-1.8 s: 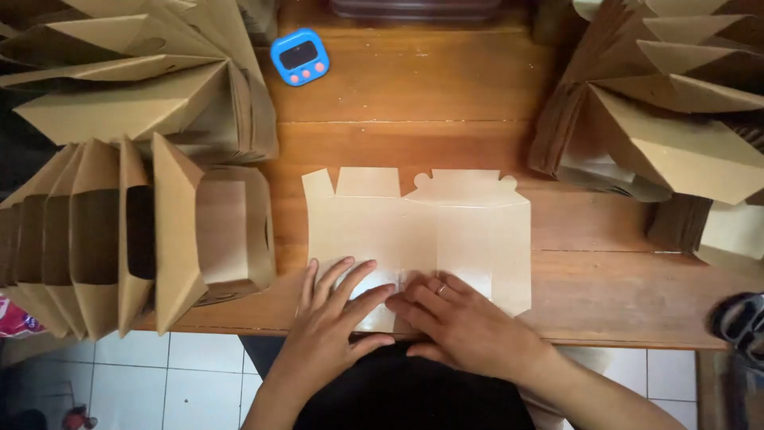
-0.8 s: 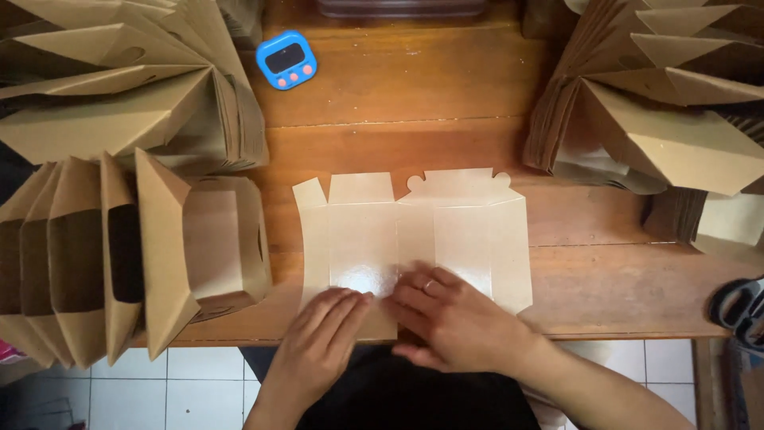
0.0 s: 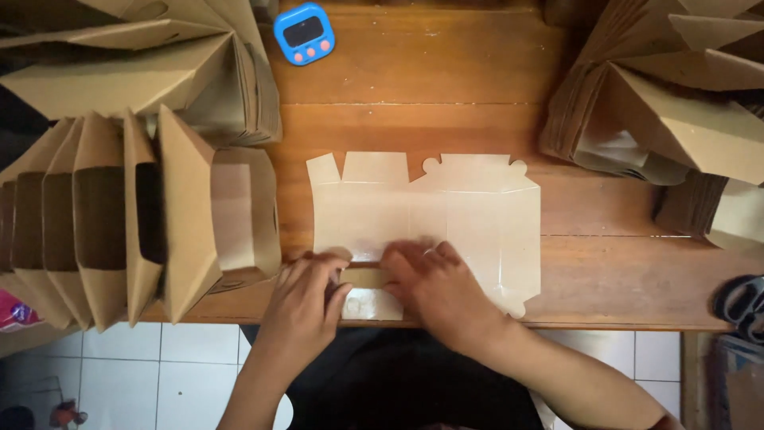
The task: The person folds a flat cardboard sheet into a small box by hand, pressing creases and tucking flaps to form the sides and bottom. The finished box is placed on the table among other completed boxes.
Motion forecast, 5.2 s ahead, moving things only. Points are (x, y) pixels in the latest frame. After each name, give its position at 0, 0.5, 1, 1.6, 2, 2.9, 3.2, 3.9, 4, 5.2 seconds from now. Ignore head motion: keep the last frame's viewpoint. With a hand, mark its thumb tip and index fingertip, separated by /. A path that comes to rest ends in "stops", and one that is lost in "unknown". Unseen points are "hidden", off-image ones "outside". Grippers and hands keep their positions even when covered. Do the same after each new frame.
left hand: (348, 288)/(346, 266) (394, 316)/(365, 273) (385, 231)/(374, 229) (376, 232)/(370, 201) (378, 229)/(345, 192) (351, 191)/(336, 144) (354, 188)/(335, 141) (360, 209)/(345, 184) (364, 199)/(344, 179) (361, 198)/(349, 182)
right hand: (392, 287)/(390, 266) (384, 286)/(404, 224) (380, 194)/(387, 148) (379, 177)/(386, 179) (385, 207)/(383, 202) (387, 216)/(386, 205) (387, 218)/(385, 205) (388, 219)/(384, 203) (387, 218)/(383, 204) (435, 199)/(436, 158)

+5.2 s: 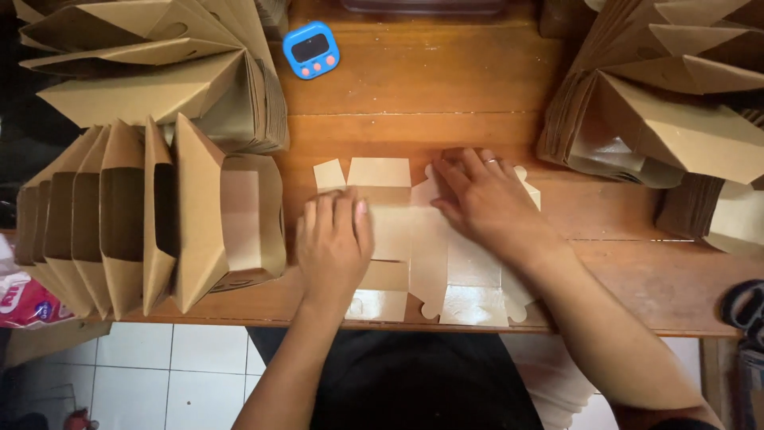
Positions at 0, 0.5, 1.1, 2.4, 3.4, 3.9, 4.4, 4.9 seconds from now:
left hand: (365, 204)/(354, 189) (387, 222)/(353, 195) (390, 221)/(376, 194) (415, 287)/(400, 286) (407, 288)/(409, 258) (420, 279)/(419, 256) (425, 279)/(421, 284) (459, 292)/(457, 277)
right hand: (437, 205)/(438, 166) (422, 205)/(425, 172) (427, 198)/(429, 188) (418, 309)/(430, 294) (407, 282)/(412, 258) (433, 303)/(440, 242) (475, 334)/(465, 287) (479, 297)/(463, 266)

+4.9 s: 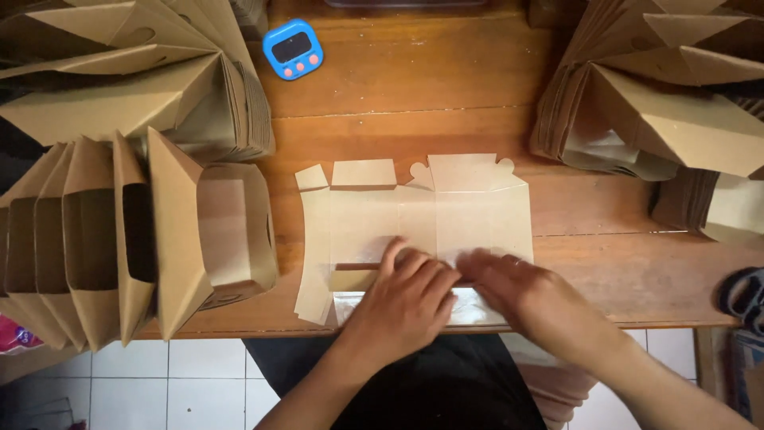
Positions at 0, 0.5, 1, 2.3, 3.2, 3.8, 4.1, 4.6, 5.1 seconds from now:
left hand: (456, 293)/(453, 277) (452, 275)/(450, 239) (464, 317)/(472, 283) (461, 274)/(457, 258) (483, 266)/(476, 227) (483, 263)/(475, 229) (481, 262)/(477, 228) (465, 246)/(457, 210) (467, 244)/(458, 211)
right hand: (477, 297)/(459, 266) (479, 283)/(490, 254) (482, 287)/(488, 226) (467, 220)/(463, 207) (508, 211)/(501, 171) (513, 221)/(504, 216) (501, 236)/(500, 215) (484, 317)/(498, 265) (494, 310)/(473, 270)

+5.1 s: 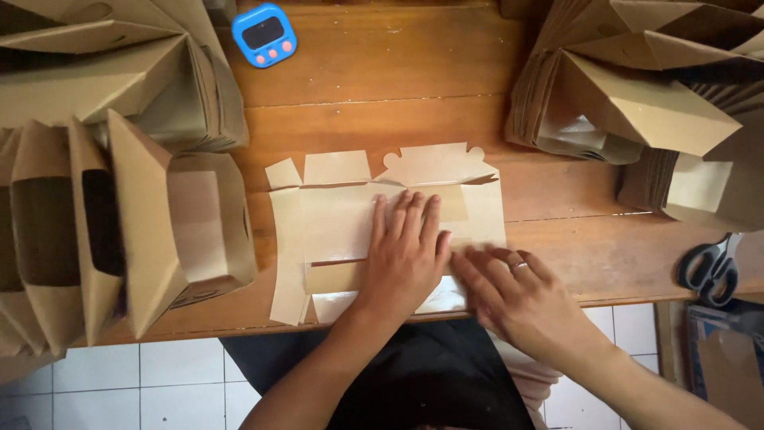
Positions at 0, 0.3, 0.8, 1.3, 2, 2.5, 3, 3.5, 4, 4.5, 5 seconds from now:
brown die-cut cardboard box sheet: (390, 229) (392, 230) (393, 229) (391, 230) (387, 228) (427, 212) (434, 219) (425, 216) (415, 214) (421, 195) (395, 198)
left hand: (448, 232)/(438, 199) (447, 232)/(437, 201) (448, 230)/(438, 199) (447, 230)/(438, 198) (365, 269)/(374, 252) (335, 297)/(351, 268) (330, 307)/(333, 280) (335, 280)/(320, 276) (327, 272)/(329, 245) (319, 250)/(325, 261) (346, 250)/(371, 218)
right hand: (475, 295)/(455, 257) (495, 301)/(468, 271) (482, 282)/(474, 268) (489, 277)/(495, 221) (445, 221)/(447, 186) (462, 182)/(425, 160) (404, 266)/(360, 266) (382, 264)/(362, 257) (381, 296)/(348, 268) (471, 217)/(454, 164) (470, 179)/(471, 175)

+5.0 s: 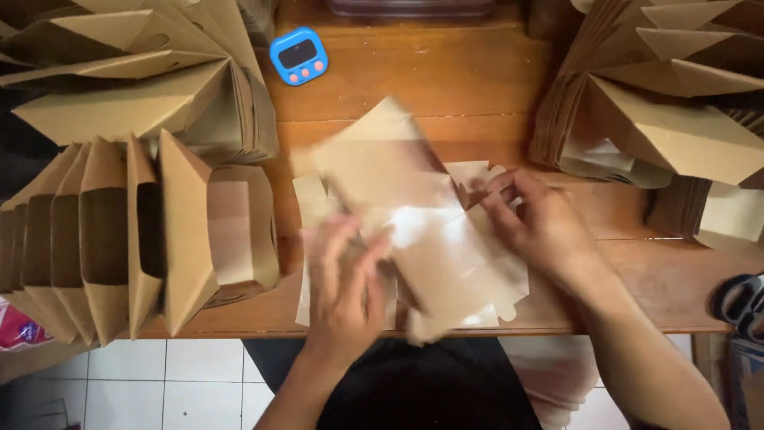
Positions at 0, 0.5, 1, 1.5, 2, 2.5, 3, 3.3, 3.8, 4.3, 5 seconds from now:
brown die-cut cardboard box sheet: (412, 217) (417, 208) (414, 215) (416, 207) (416, 196) (418, 197) (431, 256) (434, 263) (433, 251) (437, 216) (433, 215)
left hand: (362, 266)/(387, 237) (346, 312)/(385, 272) (359, 292)/(381, 276) (391, 282)/(384, 273) (424, 253)/(398, 222) (377, 272)/(361, 242) (344, 322)/(389, 282) (348, 298)/(380, 285) (365, 317)/(398, 293) (403, 273)/(369, 240) (435, 241)/(420, 184)
right hand: (488, 200)/(489, 197) (474, 285)/(440, 264) (472, 314)/(471, 285) (456, 279)/(469, 265) (421, 262)/(459, 204) (468, 274)/(474, 240) (527, 317)/(538, 282) (504, 332)/(471, 277) (500, 307)/(483, 286) (484, 262)/(531, 227) (474, 255)/(481, 182)

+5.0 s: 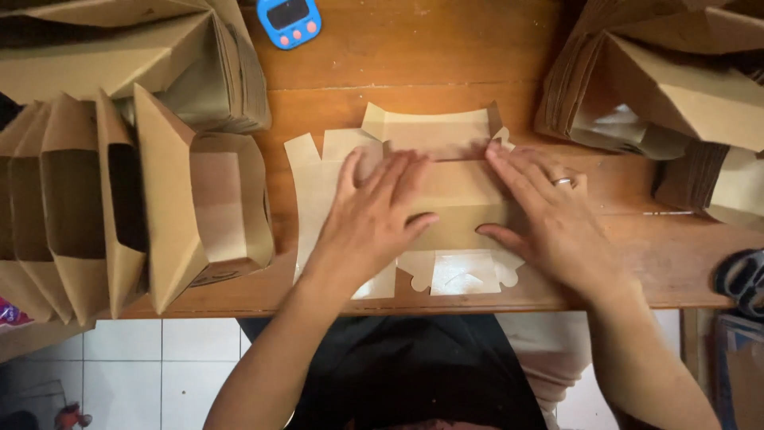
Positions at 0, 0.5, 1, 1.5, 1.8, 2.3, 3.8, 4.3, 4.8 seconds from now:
brown die-cut cardboard box sheet: (438, 189) (432, 193) (434, 193) (445, 217) (448, 230) (449, 231) (440, 166) (440, 166) (470, 167)
left hand: (440, 216)/(425, 155) (433, 226)/(437, 192) (436, 234)/(377, 177) (398, 279)/(367, 204) (361, 254)/(393, 250) (346, 262)/(388, 254) (431, 225)/(431, 212) (408, 229)/(342, 177) (371, 232)/(373, 223)
right hand: (480, 230)/(489, 153) (446, 237)/(484, 154) (478, 247)/(518, 164) (528, 268)/(540, 290) (513, 296)/(502, 232) (566, 293)/(518, 260) (447, 221)/(504, 157) (491, 224)/(532, 170) (543, 212)/(566, 209)

